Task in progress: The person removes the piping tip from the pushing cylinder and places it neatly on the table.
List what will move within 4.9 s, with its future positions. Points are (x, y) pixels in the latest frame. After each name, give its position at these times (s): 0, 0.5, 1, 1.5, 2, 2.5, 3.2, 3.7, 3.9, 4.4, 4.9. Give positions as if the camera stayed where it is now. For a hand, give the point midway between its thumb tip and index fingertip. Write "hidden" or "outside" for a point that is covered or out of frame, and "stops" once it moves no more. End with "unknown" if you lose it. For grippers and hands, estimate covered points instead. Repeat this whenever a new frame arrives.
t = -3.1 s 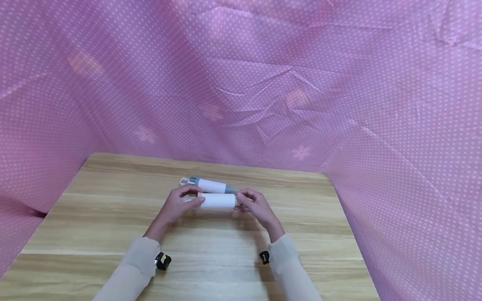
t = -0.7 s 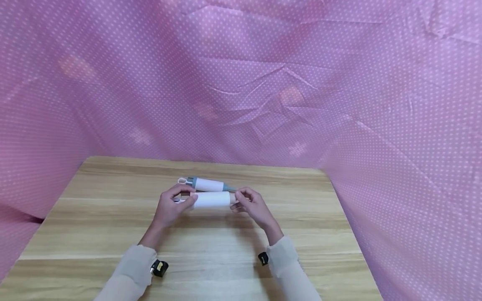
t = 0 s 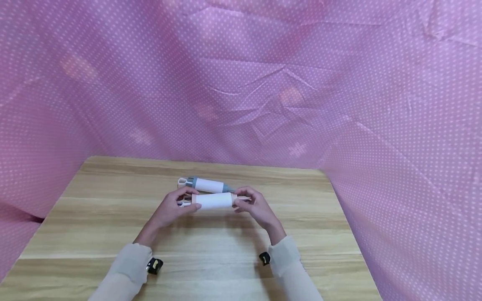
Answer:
white piping cylinder with pink handle: (211, 201) (211, 203) (211, 205) (211, 204) (209, 200) (209, 197) (202, 193) (201, 198) (199, 197) (201, 209) (197, 213)
left hand: (196, 199) (196, 200) (195, 200) (195, 200) (195, 198) (194, 197) (192, 196) (189, 196) (187, 195) (184, 201) (179, 205)

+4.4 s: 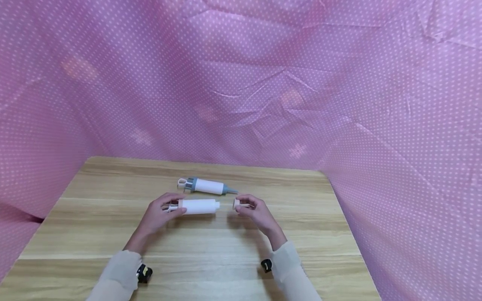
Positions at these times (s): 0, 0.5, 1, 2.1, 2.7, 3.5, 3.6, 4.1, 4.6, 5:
white piping cylinder with pink handle: (197, 207) (192, 210) (190, 211) (191, 210) (176, 205) stops
long pink piping tip: (246, 205) (245, 207) (242, 207) (241, 206) (239, 205) (232, 200) (232, 200) (228, 198) (226, 201) (228, 205)
pink screw collar ring: (236, 203) (236, 206) (234, 206) (233, 205) (232, 204) (224, 199) (223, 198) (220, 198) (218, 200) (220, 204)
left hand: (182, 202) (177, 206) (176, 207) (176, 200) (189, 197) (207, 197) (209, 199) (214, 201) (215, 200) (217, 204)
right hand: (233, 203) (232, 206) (230, 206) (230, 205) (228, 205) (221, 199) (221, 198) (217, 199) (215, 202) (218, 206)

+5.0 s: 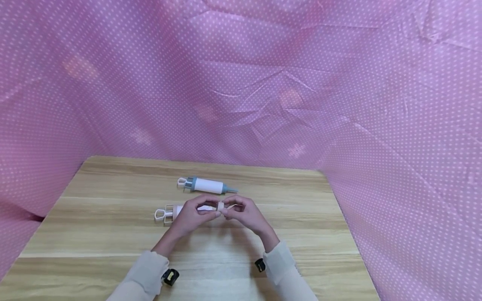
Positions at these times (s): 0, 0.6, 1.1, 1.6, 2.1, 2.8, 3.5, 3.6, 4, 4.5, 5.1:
long pink piping tip: (229, 207) (225, 206) (225, 204) (224, 203) (224, 204) (213, 205) (213, 207) (213, 207) (214, 206) (216, 204) (219, 202)
left hand: (217, 206) (215, 205) (212, 203) (213, 203) (215, 203) (215, 204) (215, 205) (216, 205) (216, 204) (217, 203) (215, 196)

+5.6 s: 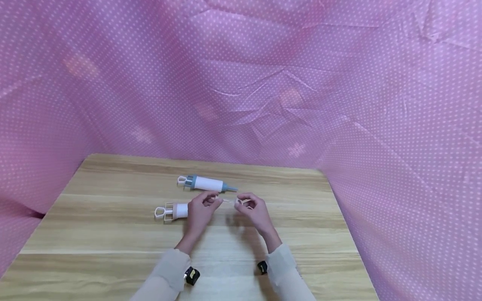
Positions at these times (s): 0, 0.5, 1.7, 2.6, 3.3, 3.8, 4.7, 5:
long pink piping tip: (226, 201) (233, 201) (240, 209) (240, 215) stops
pink screw collar ring: (238, 201) (245, 204) (254, 208) (254, 213) stops
left hand: (218, 196) (222, 198) (230, 205) (232, 211) (232, 211) (233, 209) (205, 184) (193, 175)
right hand: (234, 201) (241, 203) (248, 207) (247, 213) (247, 214) (249, 212) (244, 193) (238, 186)

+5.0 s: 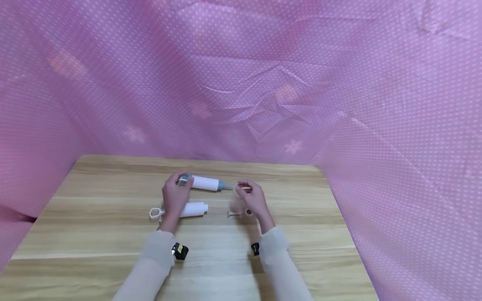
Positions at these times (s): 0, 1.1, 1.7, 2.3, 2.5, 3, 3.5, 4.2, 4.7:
white and blue piping syringe: (204, 183) (204, 185) (206, 186) (211, 182) (212, 182) (212, 187) (211, 190) stops
right hand: (234, 184) (221, 184) (218, 186) (225, 181) (227, 181) (228, 185) stops

